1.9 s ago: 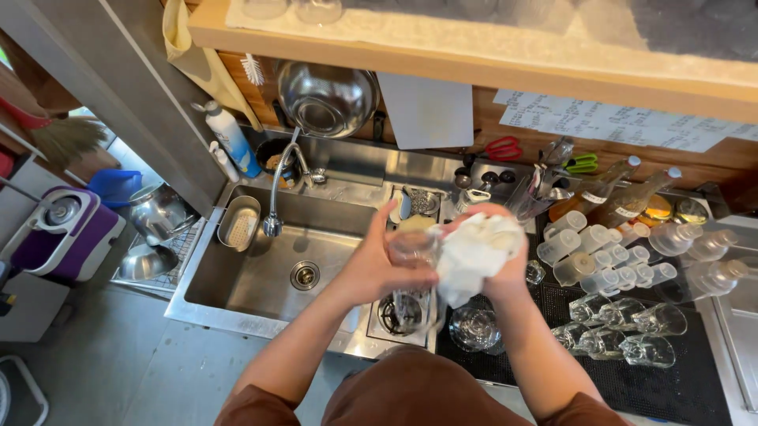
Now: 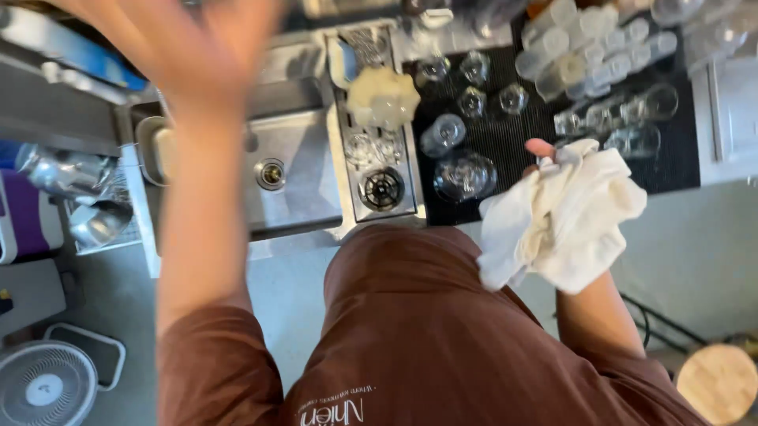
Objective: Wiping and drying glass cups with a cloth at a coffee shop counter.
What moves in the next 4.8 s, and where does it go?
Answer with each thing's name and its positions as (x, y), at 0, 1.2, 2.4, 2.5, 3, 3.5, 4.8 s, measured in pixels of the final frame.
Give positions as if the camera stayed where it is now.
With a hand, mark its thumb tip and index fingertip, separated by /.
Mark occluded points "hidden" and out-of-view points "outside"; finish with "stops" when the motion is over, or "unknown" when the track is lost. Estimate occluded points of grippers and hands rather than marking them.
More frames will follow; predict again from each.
white cloth: (566, 219) (566, 237) (616, 215) (606, 237) (601, 237) (610, 239) (589, 191)
tall ribbed glass: (443, 135) (514, 214) (570, 225) (569, 227) (521, 206) (540, 224) (559, 247)
right hand: (575, 181)/(567, 145) (554, 271)/(559, 240) (594, 215)/(603, 198) (587, 217)/(590, 199) (607, 223)/(580, 197) (601, 243)/(622, 220) (582, 196)/(576, 182)

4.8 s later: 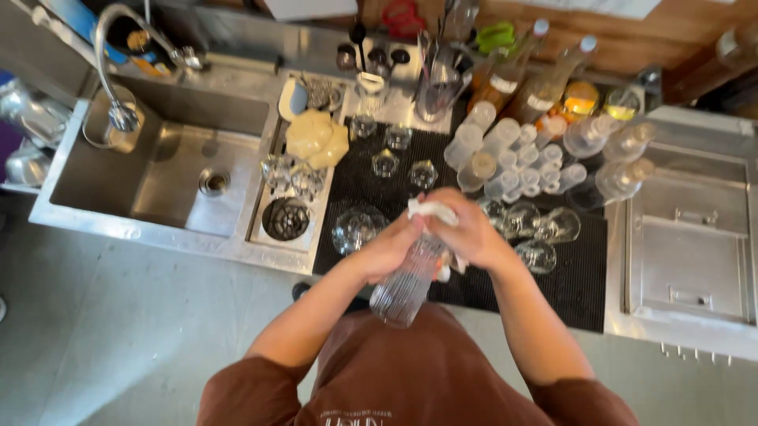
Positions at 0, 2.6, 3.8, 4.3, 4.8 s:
white cloth: (436, 219) (469, 264) (560, 338) (488, 256) (498, 233)
small faceted glass: (423, 175) hidden (432, 173) (435, 219) (487, 210)
left hand: (415, 214)/(435, 216) (486, 221)/(467, 148) (418, 185)/(436, 179) (420, 206)/(428, 207) (495, 256)/(462, 214)
right hand: (428, 221)/(427, 209) (485, 267)/(485, 252) (558, 298)/(529, 282) (488, 244)/(468, 237) (502, 235)/(484, 225)

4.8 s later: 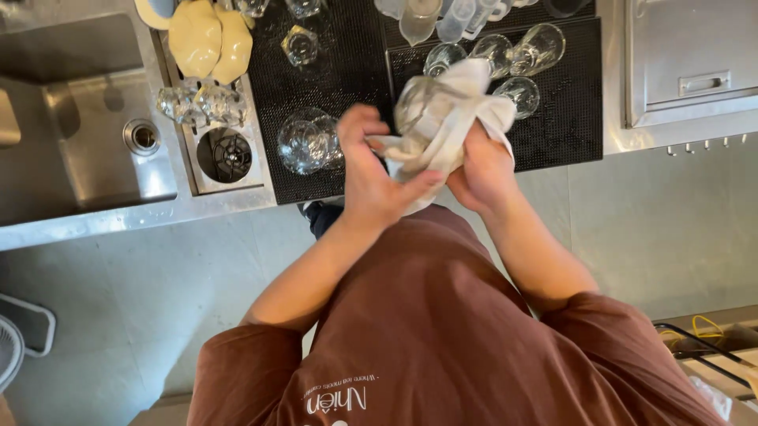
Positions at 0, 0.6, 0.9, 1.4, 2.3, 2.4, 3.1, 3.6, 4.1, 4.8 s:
white cloth: (448, 124) (478, 119) (503, 131) (567, 177) (555, 247) (528, 232) (576, 153) (477, 158) (477, 202) (501, 259)
small faceted glass: (420, 106) (544, 96) (569, 119) (608, 153) (593, 177) (561, 168) (610, 73) stops
small faceted glass: (300, 46) (300, 46) (300, 46) (300, 46) (300, 46) (300, 46) (292, 71) (438, 164) (467, 180) (549, 224)
left hand: (442, 170)/(391, 122) (460, 153)/(464, 114) (486, 171)/(493, 146) (470, 141)/(486, 113) (557, 223)/(561, 178) (519, 190)/(520, 143) (308, 88)/(264, 48) (419, 131)/(447, 139) (451, 169)/(450, 150) (524, 232)/(537, 202)
right hand: (457, 116)/(433, 107) (448, 192)/(467, 148) (496, 163)/(488, 132) (520, 178)/(513, 160) (540, 222)/(540, 201) (544, 195)/(536, 187) (599, 129)/(591, 119) (467, 182)/(466, 156) (496, 188)/(486, 179) (483, 230)/(480, 209)

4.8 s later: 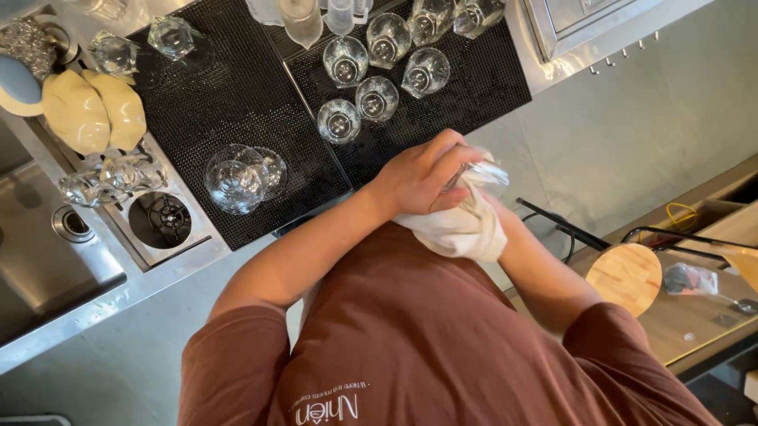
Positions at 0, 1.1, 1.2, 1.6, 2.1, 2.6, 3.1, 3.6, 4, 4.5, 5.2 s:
white cloth: (459, 219) (439, 146) (435, 146) (369, 139) (412, 140) (448, 172) (457, 189) (429, 230) (370, 194) (286, 156) (332, 148)
small faceted glass: (476, 178) (518, 59) stops
small faceted glass: (173, 38) (199, 41) (241, 80) (270, 122) (326, 201) (383, 202) (293, 80) (311, 55) stops
small faceted glass: (133, 174) (133, 174) (133, 174) (133, 174) (133, 174) (133, 174) (133, 174) (122, 170) (114, 167) (192, 226) (309, 156)
left hand: (465, 188)/(470, 155) (214, 62)/(182, 33) (229, 86)/(228, 68) (304, 135)/(321, 120) (331, 149)/(358, 157) (417, 203)/(395, 159) (335, 95)/(277, 41) (188, 143)/(175, 109) (173, 154)/(140, 130) (246, 187)/(243, 162) (247, 199)/(224, 194)
right hand: (435, 195)/(427, 175) (426, 187)/(413, 175) (401, 180)/(387, 165) (354, 177)/(335, 150) (337, 184)/(316, 153) (426, 156)/(417, 149) (434, 189)/(422, 183) (405, 237)/(409, 241) (358, 207)/(369, 211) (333, 172)/(333, 164) (357, 122)/(361, 99)

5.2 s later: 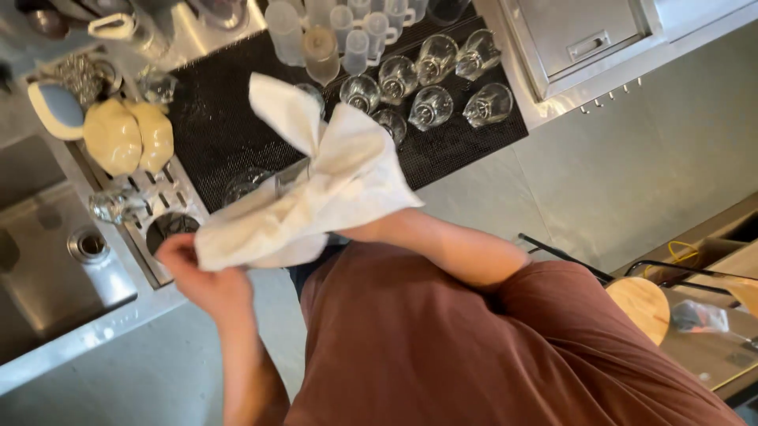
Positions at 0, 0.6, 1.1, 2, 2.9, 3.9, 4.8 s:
white cloth: (317, 187) (328, 179) (372, 224) (411, 235) (457, 233) (281, 181) (309, 180)
small faceted glass: (156, 85) (156, 85) (156, 85) (156, 85) hidden (238, 207) hidden
small faceted glass: (288, 183) (300, 230) (308, 264) (305, 255) (244, 112) stops
left hand: (239, 233)/(218, 229) (306, 201)/(259, 176) (281, 199)/(282, 174) (340, 258)/(307, 231) (224, 112)/(206, 106) (255, 203)/(215, 185) (303, 207)/(282, 200)
right hand: (338, 163)/(342, 144) (298, 198)/(299, 168) (313, 212)/(315, 189) (369, 253)/(385, 243) (409, 237)/(416, 209) (278, 162)/(263, 166) (319, 169)/(307, 178)

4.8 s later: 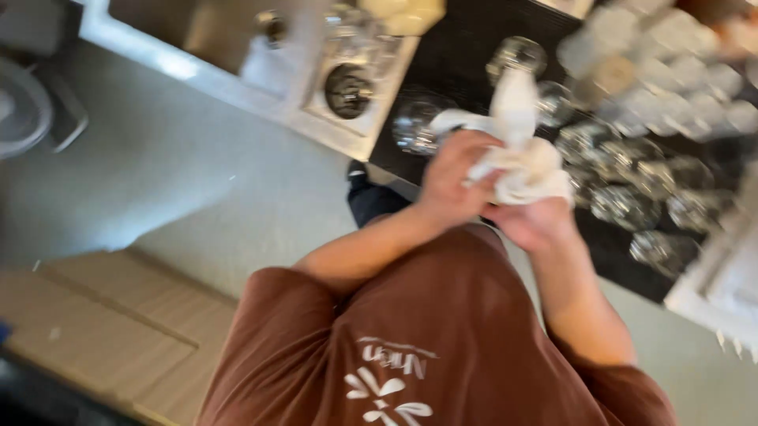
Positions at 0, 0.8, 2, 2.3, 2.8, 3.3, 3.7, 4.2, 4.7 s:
white cloth: (519, 154) (520, 208) (560, 215) (458, 182) (420, 85) (468, 108) (432, 128) (509, 166) (547, 235)
small faceted glass: hidden (477, 188) (518, 139) stops
small faceted glass: (347, 24) (347, 24) (347, 24) (350, 22) (377, 45) (435, 69) (487, 91) (561, 122) (588, 183)
left hand: (498, 170)/(498, 149) (475, 197)/(465, 163) (492, 136)/(485, 60) (351, 49)/(351, 1) (380, 55)/(414, 73) (400, 98)/(418, 83) (422, 91)/(433, 78) (449, 153)/(465, 145) (510, 146)/(510, 149)
right hand: (526, 152)/(502, 148) (494, 215)/(500, 218) (520, 205)/(538, 209) (440, 179)/(440, 172) (408, 94)/(412, 80) (446, 89)/(482, 67) (410, 118)/(407, 113) (511, 129)/(493, 134) (559, 183)/(559, 180)

